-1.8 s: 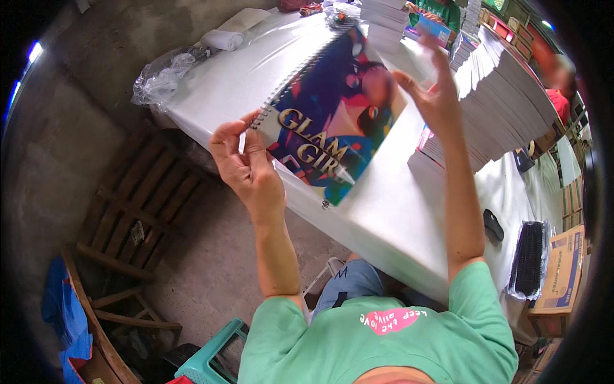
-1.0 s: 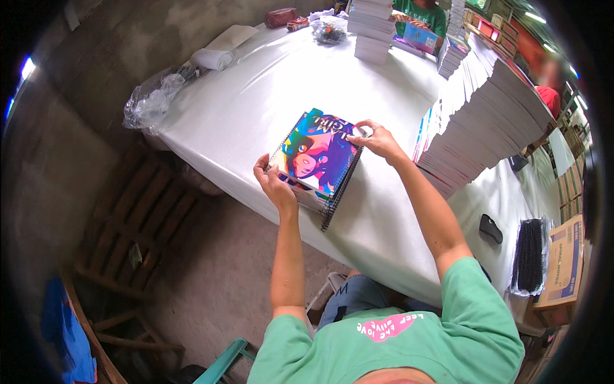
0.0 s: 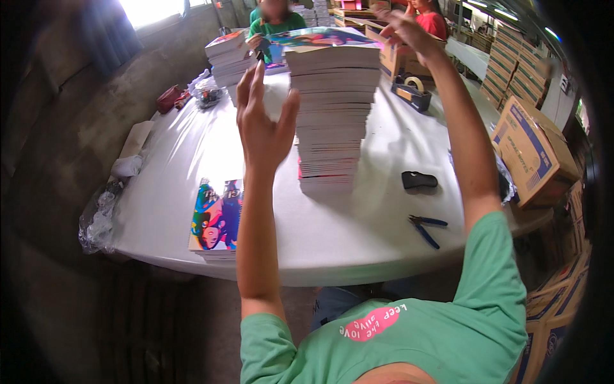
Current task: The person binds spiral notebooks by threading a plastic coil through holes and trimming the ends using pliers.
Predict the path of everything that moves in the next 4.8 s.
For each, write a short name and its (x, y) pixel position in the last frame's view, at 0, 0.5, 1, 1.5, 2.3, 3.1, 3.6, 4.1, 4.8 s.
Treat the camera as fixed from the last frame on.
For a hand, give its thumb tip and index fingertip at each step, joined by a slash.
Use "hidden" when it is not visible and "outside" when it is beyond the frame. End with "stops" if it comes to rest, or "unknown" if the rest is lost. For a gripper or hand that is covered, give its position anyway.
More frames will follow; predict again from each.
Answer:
Glam Girl notebook: (321, 38) (348, 21) (353, 21) (399, 36) (355, 226) (352, 220) (356, 217) (360, 217) (360, 213)
black spiral coil: hidden hidden hidden hidden hidden hidden (447, 153) (422, 185) (414, 206)
left hand: (288, 96)/(257, 67) (301, 75)/(285, 44) (303, 9)/(300, 0) (275, 40)/(249, 33) (344, 228)/(306, 205) (383, 217)/(381, 210) (385, 215)/(386, 205) (394, 213)/(390, 205) (396, 211)/(388, 202)
right hand: (372, 15)/(376, 21) (376, 18)/(374, 18) (384, 8)/(368, 4) (429, 33)/(424, 30) (379, 228)/(382, 208) (436, 181)/(433, 167) (453, 153)/(445, 144) (429, 188)/(419, 176) (414, 211)/(408, 202)

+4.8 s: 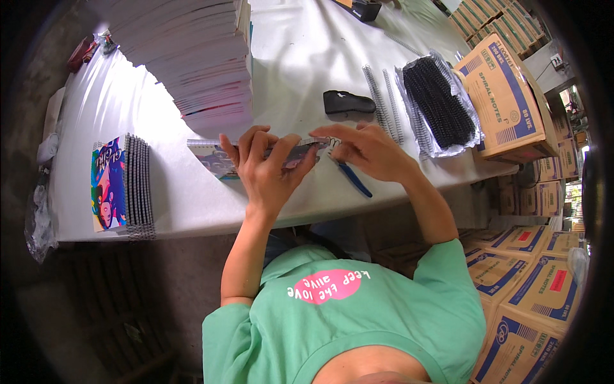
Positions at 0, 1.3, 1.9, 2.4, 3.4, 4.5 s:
Glam Girl notebook: (257, 156) (251, 162) (268, 164) (247, 166) (262, 178) (281, 174)
black spiral coil: (336, 145) (325, 162) (356, 182) (338, 173) (320, 166) (308, 163)
black rubber pad tool: (348, 104) (356, 166) (354, 166) (307, 170) (300, 159) (307, 132)
left hand: (309, 151)/(295, 141) (310, 162)/(283, 160) (311, 176)/(276, 147) (308, 175)/(268, 137) (291, 180)/(248, 162) (273, 170)/(229, 152)
right hand: (336, 153)/(327, 140) (346, 141)/(336, 131) (331, 154)/(317, 154) (319, 153)/(302, 145) (327, 151)/(302, 151) (285, 142)/(267, 134)

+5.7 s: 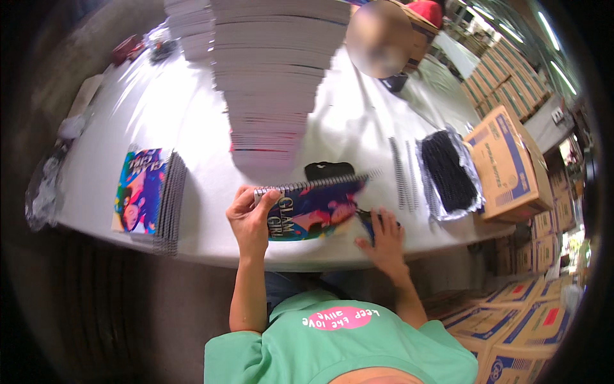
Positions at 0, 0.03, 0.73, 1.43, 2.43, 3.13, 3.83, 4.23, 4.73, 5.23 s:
Glam Girl notebook: (309, 209) (313, 204) (339, 184) (338, 180) (204, 227) (141, 192) stops
black spiral coil: (315, 183) (321, 178) (350, 173) (350, 168) (187, 194) (119, 181) stops
blue-handled pliers: (368, 223) (368, 225) (373, 220) (343, 231) (376, 229) stops
left hand: (279, 194)/(275, 195) (285, 194)/(280, 192) (323, 192)/(331, 174) (315, 191)/(320, 169) (145, 284)/(120, 273) (112, 222)/(106, 213) (86, 210)/(78, 203) outside/(214, 1) (268, 20)/outside (260, 13)/outside
right hand: (367, 231)/(376, 206) (365, 234)/(374, 209) (358, 230)/(362, 199) (351, 236)/(337, 216) (263, 207)/(263, 176) (156, 152)/(160, 141) (172, 106)/(171, 77) outside/(335, 0) outside outside

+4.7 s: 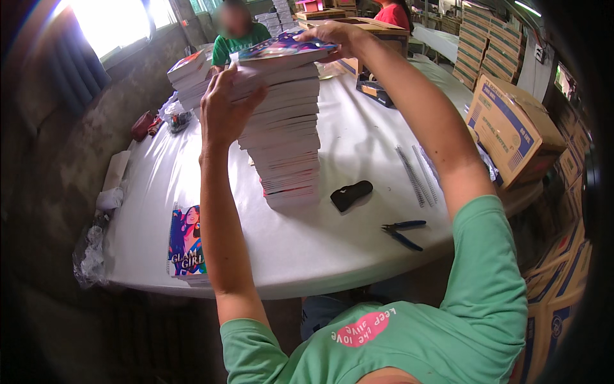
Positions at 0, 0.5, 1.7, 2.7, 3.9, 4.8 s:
Glam Girl notebook: (283, 49) (280, 39) (348, 25) (316, 240) (330, 225) (331, 231)
black spiral coil: hidden hidden hidden (412, 179) (413, 161) (396, 201)
left hand: (265, 87)/(235, 66) (258, 84)/(233, 68) (251, 54)/(243, 49) (306, 246)/(278, 226) (359, 223)/(356, 213) (383, 217)/(351, 219)
right hand: (294, 43)/(302, 45) (298, 40)/(304, 30) (355, 11)/(348, 7) (352, 228)/(322, 209) (410, 162)/(413, 151) (392, 206)/(384, 202)

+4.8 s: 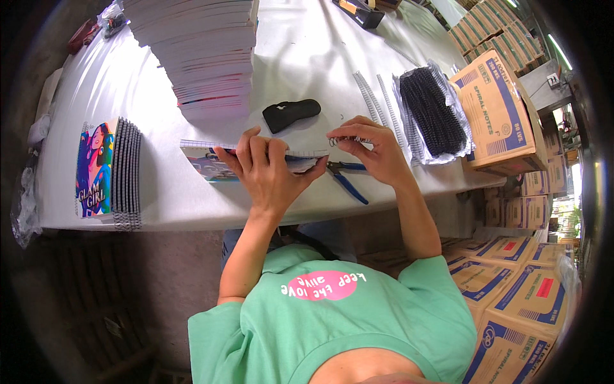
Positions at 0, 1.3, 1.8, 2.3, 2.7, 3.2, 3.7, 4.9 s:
Glam Girl notebook: (251, 163) (247, 161) (247, 160) (250, 165) (245, 169) (243, 165) (257, 169) (282, 177)
black spiral coil: (350, 141) (354, 149) (340, 150) (347, 181) (357, 183) (329, 178) (289, 169) (292, 171)
black rubber pad tool: (291, 114) (291, 114) (291, 114) (287, 115) (334, 171) (313, 143) (336, 173) (247, 129)
left hand: (326, 155)/(281, 150) (304, 157)/(292, 134) (308, 160)/(285, 147) (304, 174)/(281, 163) (308, 176)/(277, 172) (312, 179)/(267, 137) (278, 174)/(236, 154) (268, 173)/(211, 148)
right hand: (342, 143)/(331, 135) (325, 156)/(331, 143) (332, 158)/(329, 145) (314, 119)/(296, 105) (344, 152)/(332, 152) (327, 149)/(311, 149) (308, 147)/(290, 144) (278, 152)/(255, 143)

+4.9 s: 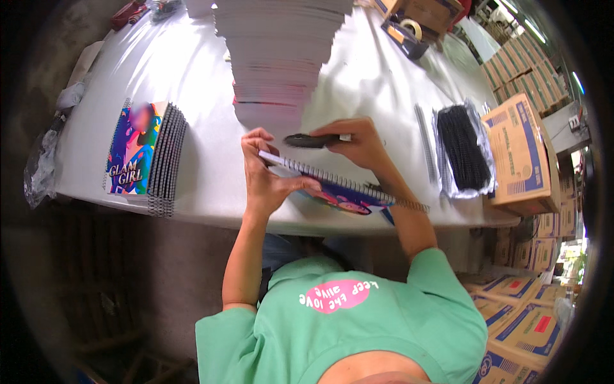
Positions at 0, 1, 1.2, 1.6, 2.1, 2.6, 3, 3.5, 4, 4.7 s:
Glam Girl notebook: (331, 190) (334, 154) (342, 153) (348, 153) (280, 165) (218, 208) (75, 201) (67, 167) (144, 152) (118, 159)
black spiral coil: (353, 186) (343, 137) (354, 139) (359, 140) (277, 135) (197, 181) (70, 177) (71, 124) (116, 147) (93, 160)
black rubber pad tool: (313, 140) (365, 141) stops
blue-handled pliers: (386, 209) (392, 202) (370, 193) (359, 208) (356, 199) (380, 182) stops
left hand: (320, 184)/(267, 151) (311, 160)/(301, 149) (314, 163)/(311, 146) (312, 172)/(323, 150) (216, 164)/(225, 148) (139, 247)/(118, 239) (60, 223)/(37, 225) unknown
right hand: (332, 166)/(315, 155) (376, 210)/(390, 188) (361, 207)/(367, 177) (349, 217)/(342, 185) (358, 204)/(358, 182) (273, 176)/(273, 151) (109, 157)/(68, 103) (72, 135)/(54, 110) (152, 132)/(174, 93) (154, 102)/(146, 76)

